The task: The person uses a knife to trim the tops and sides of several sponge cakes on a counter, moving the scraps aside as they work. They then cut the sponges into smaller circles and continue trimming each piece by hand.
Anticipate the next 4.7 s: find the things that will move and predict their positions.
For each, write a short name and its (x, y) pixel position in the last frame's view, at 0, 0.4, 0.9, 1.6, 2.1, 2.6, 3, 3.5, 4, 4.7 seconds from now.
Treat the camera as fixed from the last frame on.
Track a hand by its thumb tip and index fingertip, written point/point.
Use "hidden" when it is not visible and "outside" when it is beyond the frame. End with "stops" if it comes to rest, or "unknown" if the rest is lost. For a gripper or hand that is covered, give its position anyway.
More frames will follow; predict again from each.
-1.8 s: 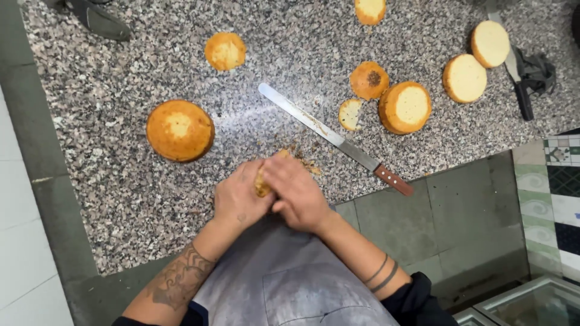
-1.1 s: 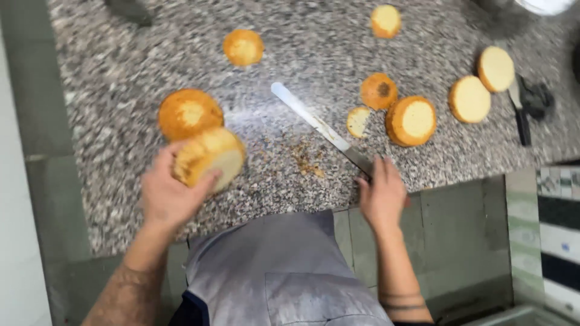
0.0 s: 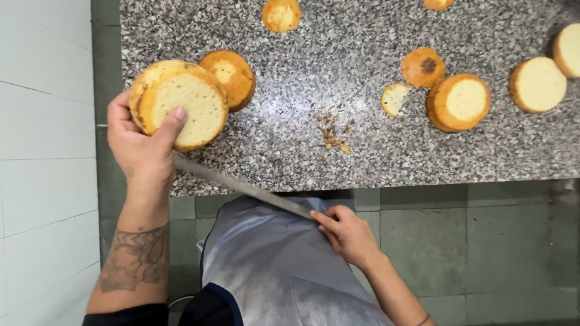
long serrated knife with wooden handle: (267, 197) (316, 176) (362, 149) (371, 118) (378, 120) stops
round trimmed sponge cake: (179, 105) (193, 121) (234, 127) (300, 136) (312, 114) (320, 118) (318, 119) (329, 114) (330, 113) (328, 122)
pile of cake crumbs: (333, 133) (333, 133) (373, 99) (375, 87) stops
left hand: (180, 109)/(143, 88) (194, 124)/(163, 105) (236, 131)/(213, 110) (302, 154)/(293, 110) (311, 135)/(303, 103) (320, 131)/(310, 106) (317, 138)/(311, 113) (324, 139)/(317, 117) (322, 133)/(319, 109) (325, 139)/(319, 112)
right hand: (320, 228)/(312, 214) (354, 222)/(351, 207) (378, 207)/(379, 192) (368, 170)/(388, 148) (316, 133)/(333, 98) (340, 123)/(347, 103) (309, 141)/(317, 106) (306, 142)/(314, 104) (303, 151)/(313, 114) (342, 120)/(352, 99)

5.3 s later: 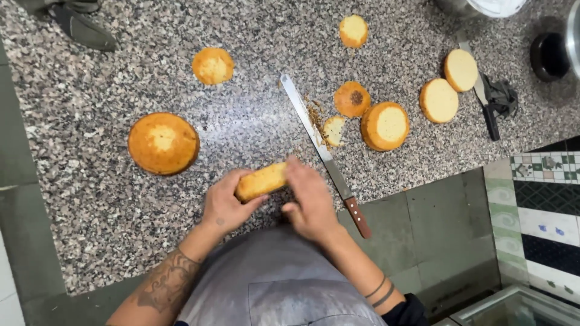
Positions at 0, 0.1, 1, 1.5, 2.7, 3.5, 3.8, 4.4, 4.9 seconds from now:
long serrated knife with wooden handle: (325, 156) (325, 156) (321, 169) (315, 189) (353, 278) (364, 238) (378, 304) (372, 269) (334, 223)
round trimmed sponge cake: (263, 182) (261, 178) (169, 154) (186, 162) (247, 145) (264, 170) stops
left hand: (265, 197)/(250, 173) (260, 194)/(246, 172) (163, 178)/(149, 158) (184, 184)/(171, 164) (262, 161)/(244, 143) (283, 206)/(280, 188) (320, 217)/(323, 209) (338, 205)/(341, 197) (343, 230)/(348, 201)
right hand: (285, 202)/(291, 169) (288, 195)/(295, 168) (335, 223)/(338, 207) (345, 234)/(343, 219) (348, 293)/(343, 300) (363, 266)/(368, 249) outside/(378, 316) (372, 308)/(373, 295) (341, 269)/(340, 255)

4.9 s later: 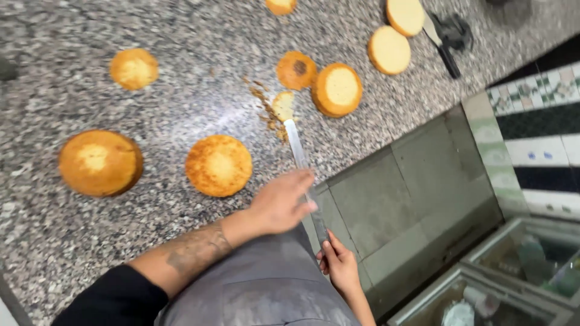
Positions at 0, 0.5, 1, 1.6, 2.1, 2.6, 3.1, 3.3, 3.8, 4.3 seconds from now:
long serrated knife with wooden handle: (311, 201) (330, 189) (328, 187) (299, 179) (305, 189) (283, 194) (279, 195) (280, 197) (276, 180) (273, 188)
round trimmed sponge cake: (218, 166) (218, 166) (218, 166) (228, 175) (240, 170) (237, 162) stops
left hand: (310, 206)/(310, 176) (324, 154)/(316, 109) (207, 61)/(219, 53) (222, 172)/(200, 161) (248, 198)/(242, 174) (233, 151)/(211, 136) (234, 149)/(213, 134) (234, 149)/(214, 135) (233, 150)/(215, 138) (236, 151)/(219, 138)
right hand: (326, 244)/(324, 231) (344, 232)/(342, 217) (341, 230)/(341, 216) (307, 219)/(306, 220) (308, 226)/(305, 225) (293, 226)/(291, 233) (290, 227)/(291, 238) (291, 230)/(295, 241) (287, 210)/(290, 221) (287, 220)/(291, 230)

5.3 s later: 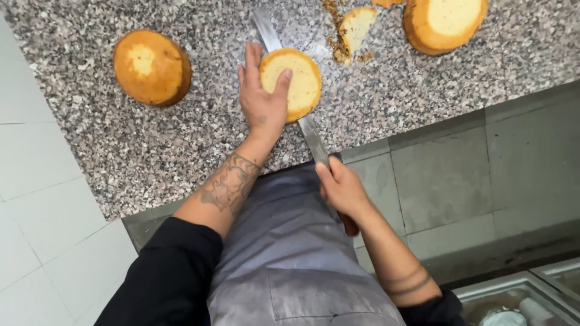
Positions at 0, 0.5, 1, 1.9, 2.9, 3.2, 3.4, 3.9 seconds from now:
long serrated knife with wooden handle: (310, 134) (301, 131) (298, 135) (355, 99) (212, 72) (220, 84) (283, 32) (262, 13)
round trimmed sponge cake: (289, 85) (289, 83) (286, 86) (286, 96) stops
left hand: (287, 70)/(247, 38) (287, 75)/(234, 43) (287, 76)/(227, 47) (20, 68)/outside outside outside outside (10, 112)/(191, 39)
right hand: (321, 171)/(328, 184) (313, 168)/(320, 179) (312, 173)/(318, 183) (352, 172)/(351, 184) (269, 163)/(276, 172) (287, 166)/(294, 176) (310, 135)/(313, 148) (295, 133)/(304, 146)

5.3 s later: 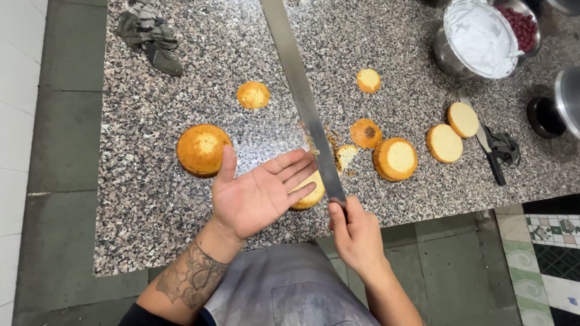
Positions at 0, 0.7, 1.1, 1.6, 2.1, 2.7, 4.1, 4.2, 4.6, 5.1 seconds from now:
long serrated knife with wooden handle: (317, 140) (308, 142) (318, 141) (297, 162) (368, 213) (405, 308) (387, 307) (369, 314) (350, 288) (400, 275)
left hand: (222, 146)/(305, 153) (230, 150)/(310, 156) (237, 166)/(306, 160) (274, 184)/(307, 164) (286, 181)/(297, 174) (295, 181)/(300, 176) (314, 208)/(321, 202) (310, 208)/(315, 201) (320, 217)/(316, 200) (269, 135)/(282, 141)
right hand: (329, 206)/(331, 208) (324, 207)/(334, 211) (331, 209)/(334, 217) (321, 219)/(324, 230) (354, 253)/(368, 239) outside outside outside (362, 322)/(362, 325) (392, 307)/(378, 318)

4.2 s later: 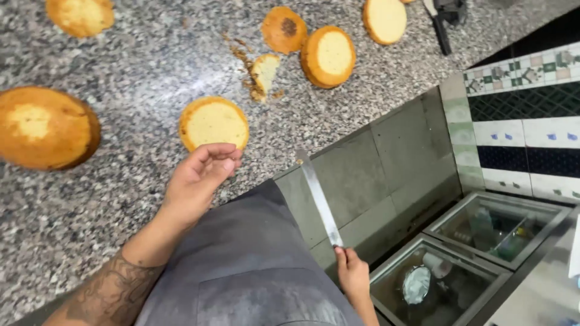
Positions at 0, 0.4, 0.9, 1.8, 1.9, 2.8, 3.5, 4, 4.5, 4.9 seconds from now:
long serrated knife with wooden handle: (330, 225) (305, 217) (351, 186) (285, 131) (272, 123) (248, 113) (253, 105) stops
round trimmed sponge cake: (214, 127) (214, 127) (214, 127) (210, 136) (212, 137) (200, 136) (208, 142) (197, 147) (158, 172) (158, 172)
pale round sponge layer: hidden hidden hidden hidden hidden hidden (221, 167) (305, 138) (229, 148) (208, 149)
left hand: (228, 165)/(233, 151) (245, 171)/(235, 149) (104, 93)/(135, 97) (206, 142)/(176, 112) (207, 149)/(181, 125) (190, 141)/(164, 117) (197, 149)/(185, 135) (207, 177)/(207, 156) (142, 171)/(134, 156) (171, 174)/(165, 161)
right hand: (339, 248)/(341, 255) (323, 242)/(323, 243) (348, 217)/(337, 229) (299, 170)/(299, 172) (289, 159)/(292, 155) (270, 147)/(270, 127) (236, 164)/(246, 147) (324, 139)/(328, 129) (249, 138)/(249, 128) (235, 135)/(239, 125)

